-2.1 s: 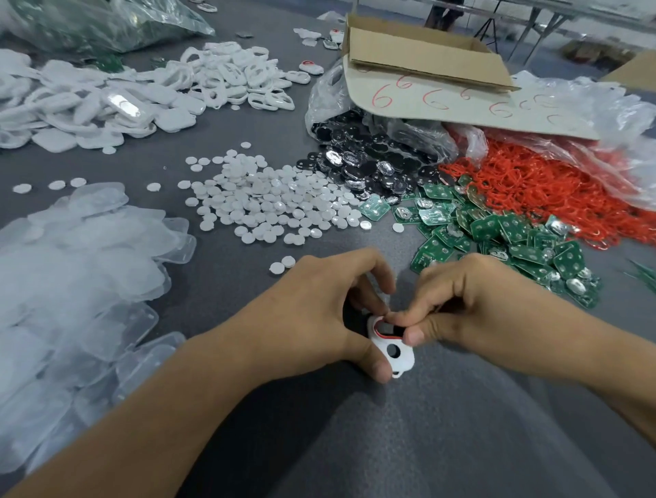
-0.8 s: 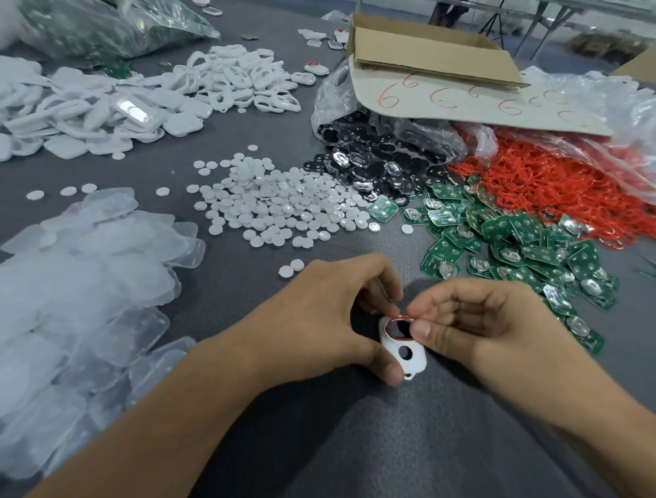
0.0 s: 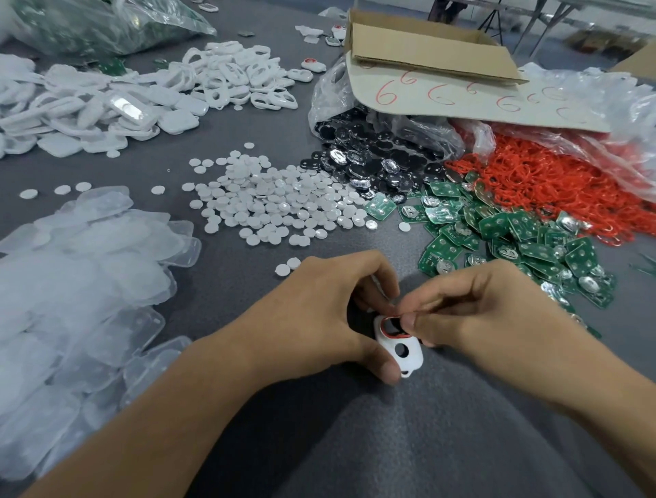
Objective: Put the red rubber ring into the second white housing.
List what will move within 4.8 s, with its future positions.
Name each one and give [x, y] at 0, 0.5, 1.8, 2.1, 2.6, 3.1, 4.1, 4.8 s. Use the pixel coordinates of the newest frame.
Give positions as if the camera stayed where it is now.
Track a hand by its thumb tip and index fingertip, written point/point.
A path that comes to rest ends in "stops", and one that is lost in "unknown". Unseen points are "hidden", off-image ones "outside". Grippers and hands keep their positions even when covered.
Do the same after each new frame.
white plastic housing: [399, 346] [400, 348] [400, 347] [399, 348] [399, 351] [409, 339] [383, 348] [377, 304]
red rubber ring: [395, 328] [394, 328] [396, 329] [395, 329] [392, 331] [406, 326] [385, 326] [379, 294]
small white round button: [404, 226] [404, 226] [404, 226] [404, 226] [404, 226] [404, 226] [404, 225] [398, 265]
left hand: [407, 384]/[400, 298] [409, 385]/[400, 299] [410, 381]/[410, 326] [405, 382]/[405, 329] [406, 375]/[395, 330] [399, 375]/[411, 314] [409, 343]/[390, 274] [383, 321]/[405, 284]
right hand: [397, 321]/[392, 316] [396, 350]/[395, 325] [406, 339]/[404, 319] [413, 336]/[408, 322] [394, 337]/[399, 319] [408, 353]/[415, 322] [408, 225]/[397, 217] [405, 254]/[401, 264]

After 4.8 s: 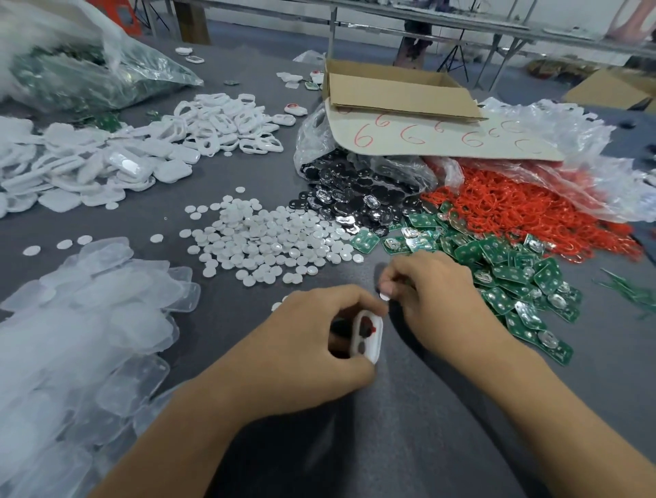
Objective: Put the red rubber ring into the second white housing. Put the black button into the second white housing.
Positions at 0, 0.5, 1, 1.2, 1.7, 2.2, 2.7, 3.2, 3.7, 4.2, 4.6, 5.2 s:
white plastic housing: [367, 337] [348, 318] [351, 319] [357, 321] [357, 322] [357, 322] [357, 322] [357, 322] [357, 322] [361, 339] [367, 340] [397, 322]
red rubber ring: [369, 327] [349, 310] [350, 311] [356, 312] hidden hidden hidden hidden hidden hidden hidden [397, 311]
black oval button: hidden [356, 205] [388, 281] [392, 309] [408, 304] [400, 300] [405, 306] [395, 306] [401, 299] [357, 321] [364, 326] [397, 311]
left hand: [374, 352]/[391, 316] [362, 324]/[371, 297] [372, 324]/[369, 286] [381, 324]/[374, 288] [401, 315]/[393, 288] [401, 315]/[393, 288] [415, 325]/[399, 286] [421, 334]/[378, 307] [413, 338]/[393, 293] [382, 377]/[372, 286] [384, 384]/[375, 288] [429, 357]/[411, 277]
right hand: [390, 284]/[387, 294] [353, 211]/[354, 202] [395, 298]/[378, 273] [398, 326]/[388, 303] [398, 316]/[388, 287] [409, 303]/[395, 283] [423, 300]/[391, 289] [417, 320]/[382, 297] [406, 302]/[386, 295] [378, 324]/[360, 315] [364, 332]/[374, 329] [403, 318]/[407, 301]

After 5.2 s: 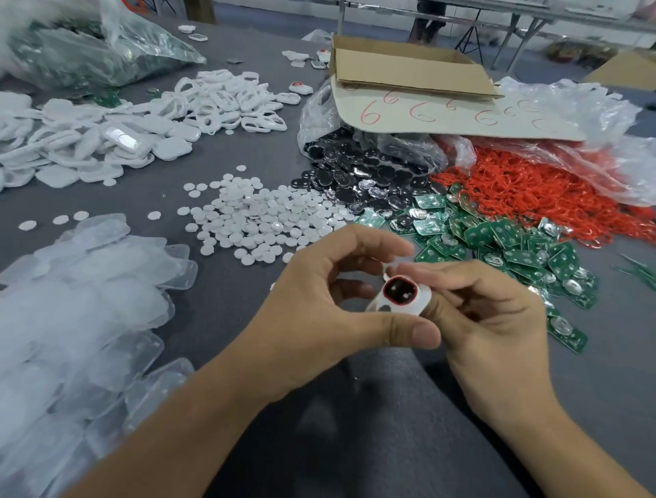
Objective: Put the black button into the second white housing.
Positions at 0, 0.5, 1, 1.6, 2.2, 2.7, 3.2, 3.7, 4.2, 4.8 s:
white plastic housing: [400, 300] [406, 295] [365, 318] [353, 313] [352, 314] [356, 319] [365, 324] [369, 332] [367, 345] [358, 345]
small white round button: [389, 276] [389, 276] [389, 276] [383, 289] [375, 291] [361, 324] [373, 320] [386, 317] [389, 326] [359, 358]
black oval button: [401, 290] [401, 289] [376, 296] [352, 303] [351, 303] [355, 306] [368, 310] [374, 316] [365, 323] [354, 333]
left hand: [434, 337]/[417, 252] [430, 319]/[411, 280] [364, 306]/[370, 308] [345, 296]/[349, 292] [351, 295]/[346, 294] [350, 303]/[352, 298] [363, 307]/[366, 299] [367, 312]/[370, 308] [368, 320]/[381, 315] [343, 293]/[348, 283]
right hand: [407, 297]/[412, 280] [411, 289]/[418, 276] [374, 307]/[364, 284] [392, 299]/[390, 298] [376, 293]/[370, 278] [375, 325]/[366, 318] [358, 337]/[373, 329] [359, 339]/[371, 311] [361, 347]/[377, 321] [362, 325]/[360, 322]

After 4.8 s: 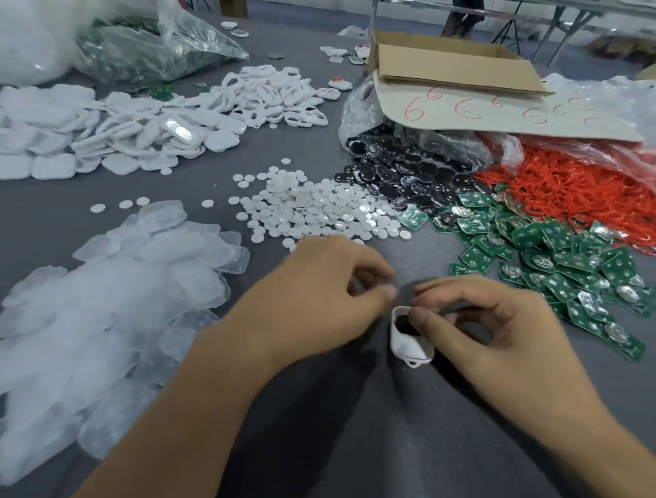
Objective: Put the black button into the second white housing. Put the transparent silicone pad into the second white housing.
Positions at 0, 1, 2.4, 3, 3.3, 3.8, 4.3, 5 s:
transparent silicone pad: hidden [242, 270] [429, 293] [411, 337] [410, 333] [414, 331] [412, 336] [412, 336]
green circuit board: [464, 272] [464, 272] [464, 272] [464, 272] [464, 272] [464, 272] [460, 285] [434, 293]
left hand: [394, 286]/[398, 276] [259, 197]/[257, 206] [430, 352]/[441, 248] [419, 384]/[445, 256] [418, 385]/[444, 267] [454, 371]/[457, 261] [443, 279]/[445, 245] [426, 278]/[426, 238]
right hand: [413, 317]/[413, 314] [240, 270]/[238, 262] [448, 284]/[436, 278] [407, 323]/[412, 315] [408, 344]/[411, 327] [478, 272]/[487, 252] [462, 295]/[468, 280] [432, 285]/[437, 264]

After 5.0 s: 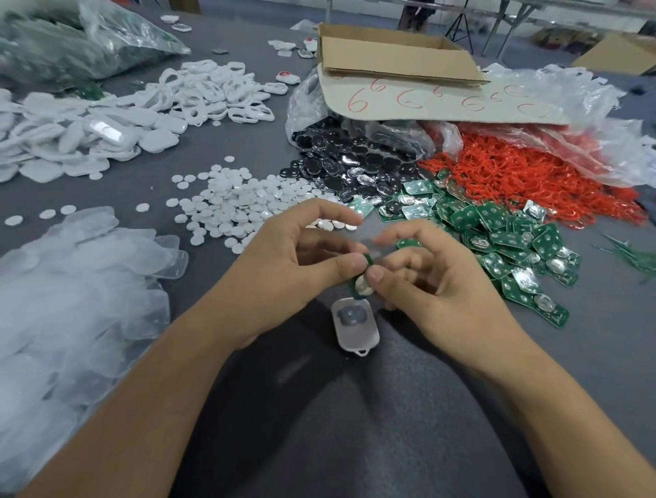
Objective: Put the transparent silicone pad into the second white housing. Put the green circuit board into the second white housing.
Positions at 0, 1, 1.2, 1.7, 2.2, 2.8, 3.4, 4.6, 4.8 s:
transparent silicone pad: [355, 324] [356, 324] [355, 319] [354, 317] [352, 318] [354, 317] [416, 304] [360, 310] [358, 315]
green circuit board: [364, 280] [400, 293] [387, 299] stops
left hand: [362, 266]/[361, 226] [359, 362]/[372, 276] [362, 357]/[369, 270] [364, 355]/[371, 268] [361, 354]/[372, 271] [362, 356]/[373, 267] [347, 343]/[369, 268] [365, 341]/[382, 267] [364, 349]/[381, 268]
right hand: [368, 272]/[371, 251] [407, 271]/[402, 274] [364, 304]/[364, 300] [365, 309]/[357, 311] [357, 317]/[362, 317] [348, 321]/[357, 319] [412, 308]/[416, 289] [360, 293]/[358, 289] [352, 297]/[351, 292]

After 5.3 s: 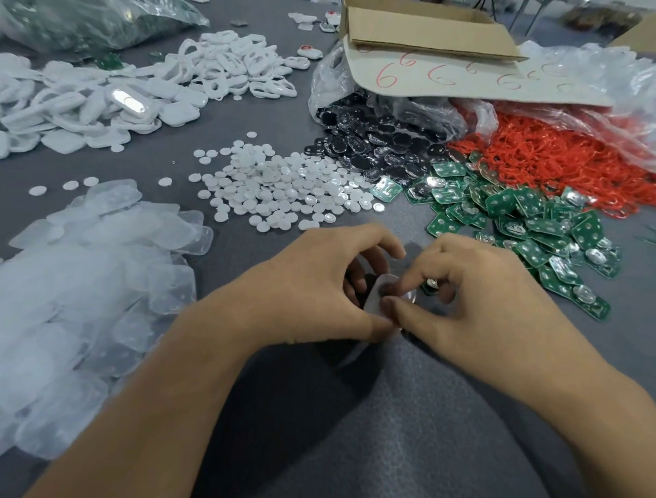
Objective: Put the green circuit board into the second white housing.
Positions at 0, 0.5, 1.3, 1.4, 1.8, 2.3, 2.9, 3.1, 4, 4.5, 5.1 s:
transparent silicone pad: [385, 299] [389, 306] [387, 308] [386, 306] [385, 322] [386, 315] [387, 306] [388, 303] hidden hidden hidden
green circuit board: [430, 284] [430, 284] [435, 272] [434, 265] [386, 298] [382, 299] [388, 298] [405, 293] [392, 299] stops
left hand: [401, 326]/[412, 261] [395, 290]/[398, 279] [401, 361]/[406, 272] [397, 360]/[404, 277] [402, 360]/[400, 280] [402, 359]/[395, 282] [409, 355]/[394, 281] [413, 354]/[395, 279] [414, 355]/[393, 280] [411, 348]/[393, 279] [416, 347]/[392, 279]
right hand: [393, 305]/[396, 300] [410, 286]/[406, 278] [437, 275]/[447, 258] [442, 265]/[446, 249] [401, 289]/[394, 283] [385, 326]/[388, 305] [389, 326]/[394, 306] [409, 323]/[411, 301] [392, 330]/[393, 310] [395, 332]/[394, 311] [397, 320]/[400, 316]

